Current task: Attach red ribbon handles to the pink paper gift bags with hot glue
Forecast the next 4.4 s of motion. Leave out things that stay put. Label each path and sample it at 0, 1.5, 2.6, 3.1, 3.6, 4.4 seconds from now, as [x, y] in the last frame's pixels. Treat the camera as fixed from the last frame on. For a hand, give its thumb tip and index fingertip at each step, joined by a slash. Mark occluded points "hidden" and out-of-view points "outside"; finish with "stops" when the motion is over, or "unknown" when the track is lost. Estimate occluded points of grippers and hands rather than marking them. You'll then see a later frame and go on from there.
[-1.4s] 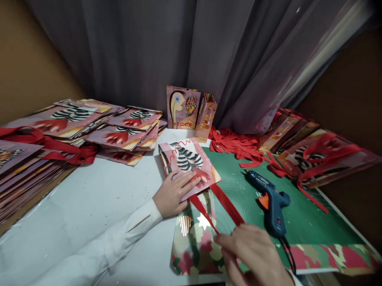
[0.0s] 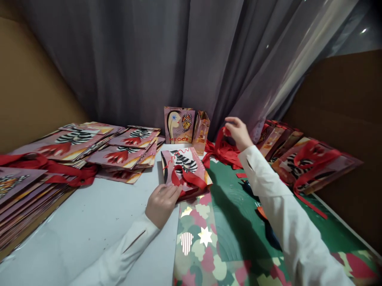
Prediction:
red ribbon: [191, 181] [187, 197] [181, 206] [181, 207] [183, 206] [186, 203]
red ribbon: [219, 141] [207, 237] [223, 222] stops
left hand: [176, 192]/[185, 189] [184, 204]/[190, 189] [175, 178]/[177, 175] [179, 180]/[183, 177] [178, 181]/[183, 179] [177, 183]/[179, 182]
right hand: [224, 124]/[222, 123] [198, 216]/[191, 214] [188, 196]/[188, 186] [190, 181]/[188, 179] [193, 179]/[191, 182] [197, 177]/[194, 183]

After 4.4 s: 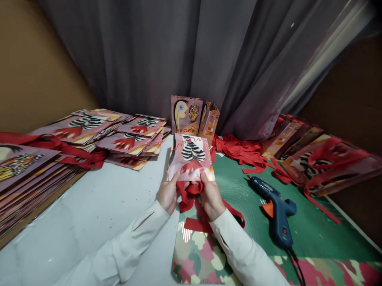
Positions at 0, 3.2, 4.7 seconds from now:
red ribbon: [187, 193] hidden [195, 149]
red ribbon: [228, 213] [199, 219] [201, 219]
right hand: [201, 169]/[197, 174] [189, 185]/[189, 190] [187, 183]/[188, 194]

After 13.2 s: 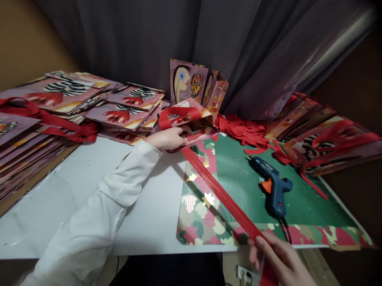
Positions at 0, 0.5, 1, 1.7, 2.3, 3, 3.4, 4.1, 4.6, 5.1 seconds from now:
pink paper gift bag: [187, 121] [187, 121] [189, 126] [190, 127] [190, 129] [192, 130] stops
red ribbon: [177, 114] [181, 114] [187, 120] [189, 119] [189, 120] [191, 122] stops
red ribbon: [226, 200] [276, 193] [203, 173] [203, 174] [203, 175] [202, 175] stops
left hand: [186, 143]/[190, 134] [190, 145]/[192, 136] [197, 151]/[199, 145] [199, 154]/[199, 143] [198, 154]/[200, 145] [200, 156]/[202, 147] [200, 156]/[202, 147] [203, 155]/[202, 149] [205, 152]/[202, 149] [202, 156]/[198, 149]
right hand: [254, 236]/[248, 251] [373, 240]/[368, 229] [200, 152]/[199, 159] [203, 155]/[202, 163] [201, 155]/[200, 164] [202, 155]/[203, 165] [202, 157]/[203, 168] [202, 158]/[197, 163] [203, 155]/[196, 163] [201, 153]/[200, 164]

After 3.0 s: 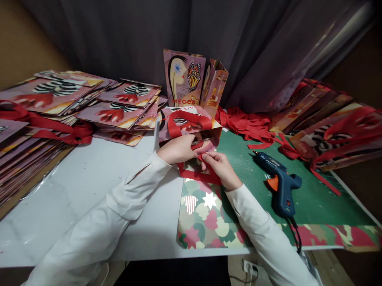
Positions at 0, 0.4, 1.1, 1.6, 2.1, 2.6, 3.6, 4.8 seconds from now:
left hand: [199, 154]/[201, 145] [199, 154]/[201, 144] [202, 153]/[201, 147] [204, 150]/[201, 147] [202, 154]/[197, 146] [201, 152]/[199, 145] [200, 153]/[203, 147] [207, 151]/[201, 150]

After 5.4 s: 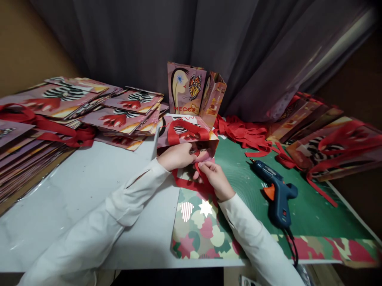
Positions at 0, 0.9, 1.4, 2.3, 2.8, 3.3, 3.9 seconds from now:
pink paper gift bag: [187, 133] [189, 134] [189, 134] [190, 134] [191, 135] [188, 137] [180, 137]
red ribbon: [187, 126] [190, 126] [190, 126] [190, 126] [189, 129] [187, 135] [185, 142]
left hand: [196, 157]/[197, 154] [199, 163]/[198, 153] [202, 160]/[203, 152] [204, 158]/[201, 151] [203, 162]/[203, 158] unknown
right hand: [196, 163]/[197, 172] [199, 162]/[199, 172] [202, 161]/[202, 167] [203, 158]/[203, 164] [204, 157]/[203, 160] [208, 150]/[204, 138] [203, 150]/[194, 139]

